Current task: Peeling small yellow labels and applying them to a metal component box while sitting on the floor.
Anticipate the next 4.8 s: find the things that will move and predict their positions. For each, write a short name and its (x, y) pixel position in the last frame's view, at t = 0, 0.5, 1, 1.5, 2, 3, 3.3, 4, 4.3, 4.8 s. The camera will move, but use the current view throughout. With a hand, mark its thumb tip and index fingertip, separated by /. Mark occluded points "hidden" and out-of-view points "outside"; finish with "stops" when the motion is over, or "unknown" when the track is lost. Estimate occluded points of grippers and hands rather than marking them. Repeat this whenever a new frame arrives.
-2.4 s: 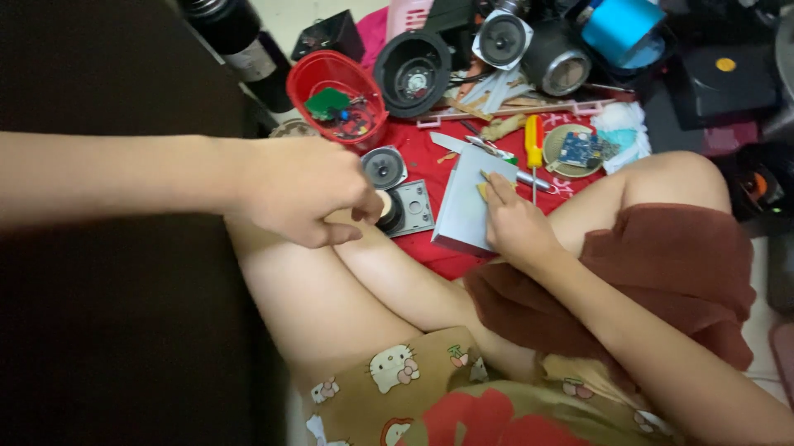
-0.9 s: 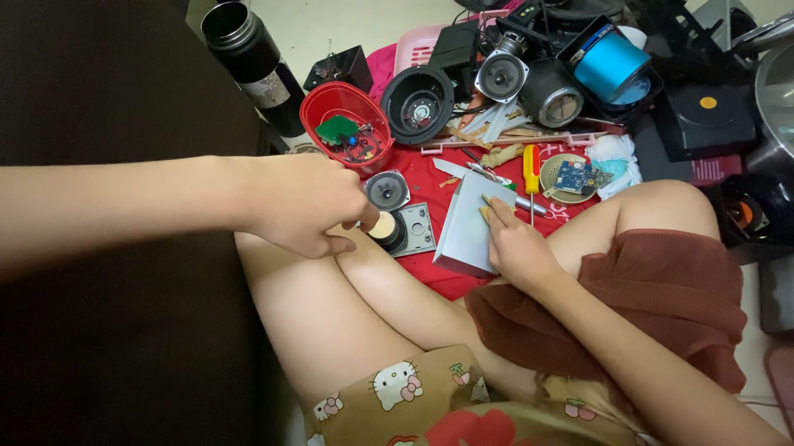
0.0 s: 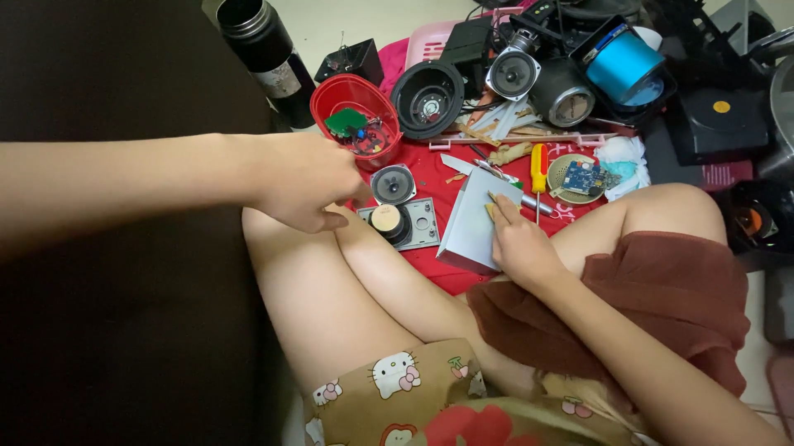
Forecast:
left hand: (339, 220)/(349, 207) (344, 227)/(353, 212) (345, 231)/(356, 216) (347, 234)/(358, 220) (349, 237)/(359, 220) (347, 239)/(360, 224) (327, 227)/(340, 209) (318, 234)/(332, 213) (317, 235)/(331, 214) (313, 256)/(322, 236)

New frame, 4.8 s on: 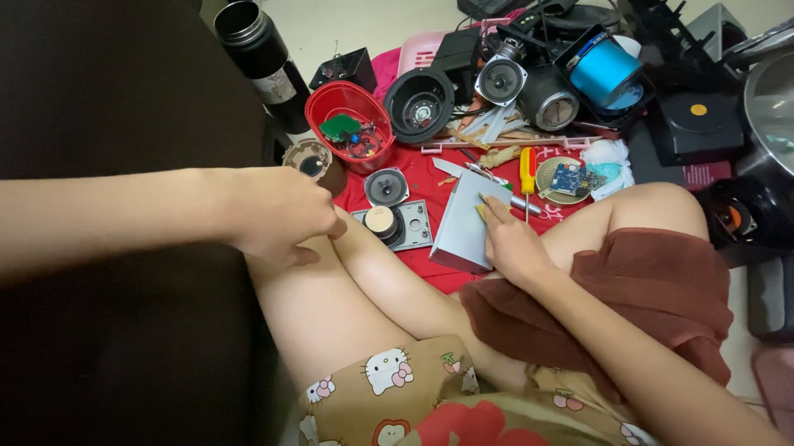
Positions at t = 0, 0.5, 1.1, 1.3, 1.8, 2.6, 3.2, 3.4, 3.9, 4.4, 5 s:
silver-gray speaker casing box: (470, 222) (470, 222) (470, 222) (470, 222) (452, 221) (452, 217) (450, 221) (451, 221) (448, 222) (448, 220) (449, 227)
small yellow paper piece: (481, 212) (481, 202) (496, 195) (490, 195) (474, 200) (452, 222) (469, 197) (469, 194) (466, 191) stops
left hand: (311, 255)/(320, 236) (323, 257)/(330, 238) (407, 255)/(402, 245) (429, 285)/(414, 281) (451, 290)/(444, 281) (452, 286)/(446, 279) stops
right hand: (493, 231)/(485, 208) (493, 220)/(480, 203) (495, 208)/(500, 209) (485, 208)/(493, 213) (470, 214)/(480, 220) (450, 241)/(463, 246) (468, 211)/(475, 215) (464, 209)/(475, 212) (472, 178)/(483, 184) (461, 204)/(471, 207) (448, 177)/(457, 180)

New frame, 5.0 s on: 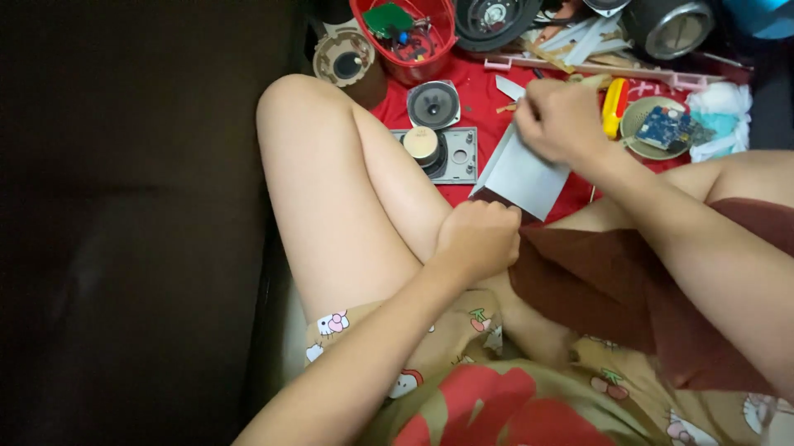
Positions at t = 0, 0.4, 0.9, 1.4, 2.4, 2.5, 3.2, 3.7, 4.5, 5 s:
small yellow paper piece: (534, 126) (531, 129) (528, 133) hidden hidden hidden (540, 145) (507, 167) (519, 155) (522, 166)
left hand: (506, 229)/(499, 230) (509, 235)/(502, 227) (504, 232)/(498, 224) (492, 176)/(482, 160) (497, 152)/(501, 168) stops
right hand: (525, 105)/(535, 110) (519, 115)/(536, 119) (518, 154)/(530, 163) (538, 155)/(549, 167) (523, 168)/(533, 181) (526, 160)/(535, 173) (520, 167)/(532, 180) (523, 161)/(535, 176) (509, 181)/(520, 189) (512, 187)/(525, 196)

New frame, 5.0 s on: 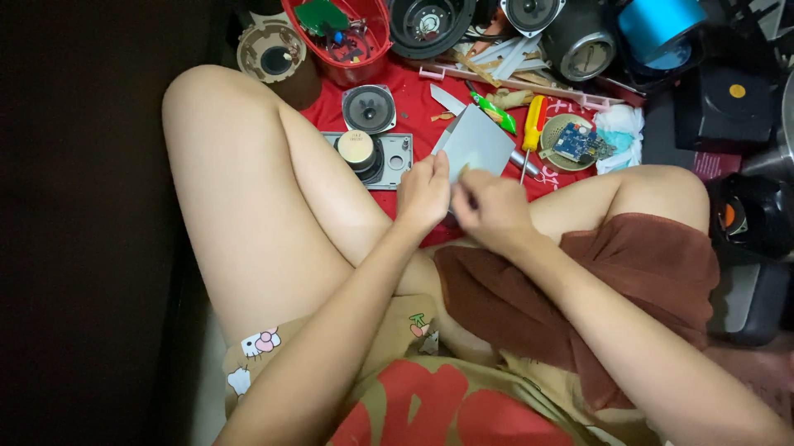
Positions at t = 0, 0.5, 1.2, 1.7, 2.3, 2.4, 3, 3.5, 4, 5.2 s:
left hand: (441, 152)/(447, 174) (436, 149)/(427, 149) (445, 177)/(441, 180) (444, 173)/(446, 184) stops
right hand: (455, 190)/(467, 199) (445, 186)/(462, 198) (443, 206)/(459, 206) (441, 205)/(459, 202) (462, 178)/(475, 187) (447, 197)/(461, 199) (458, 181)/(472, 190) (458, 184)/(472, 192) (445, 203)/(459, 205) (447, 201)/(463, 201)

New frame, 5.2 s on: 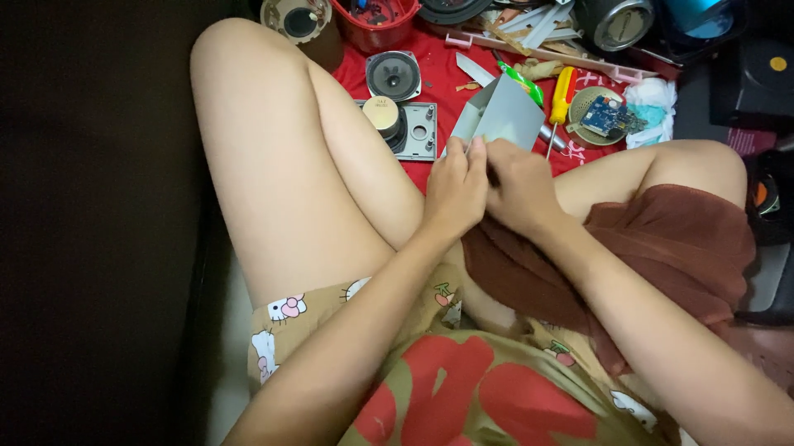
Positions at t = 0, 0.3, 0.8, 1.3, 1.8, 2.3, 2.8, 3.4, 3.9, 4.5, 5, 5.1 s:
right hand: (474, 172)/(490, 172) (479, 162)/(495, 165) (477, 168)/(495, 173) (469, 173)/(490, 174) (478, 163)/(496, 171) (470, 168)/(489, 173) (469, 179)/(490, 183) (479, 166)/(498, 175) (483, 160)/(497, 165) (486, 157)/(502, 169) (488, 154)/(503, 166) (482, 161)/(498, 173)

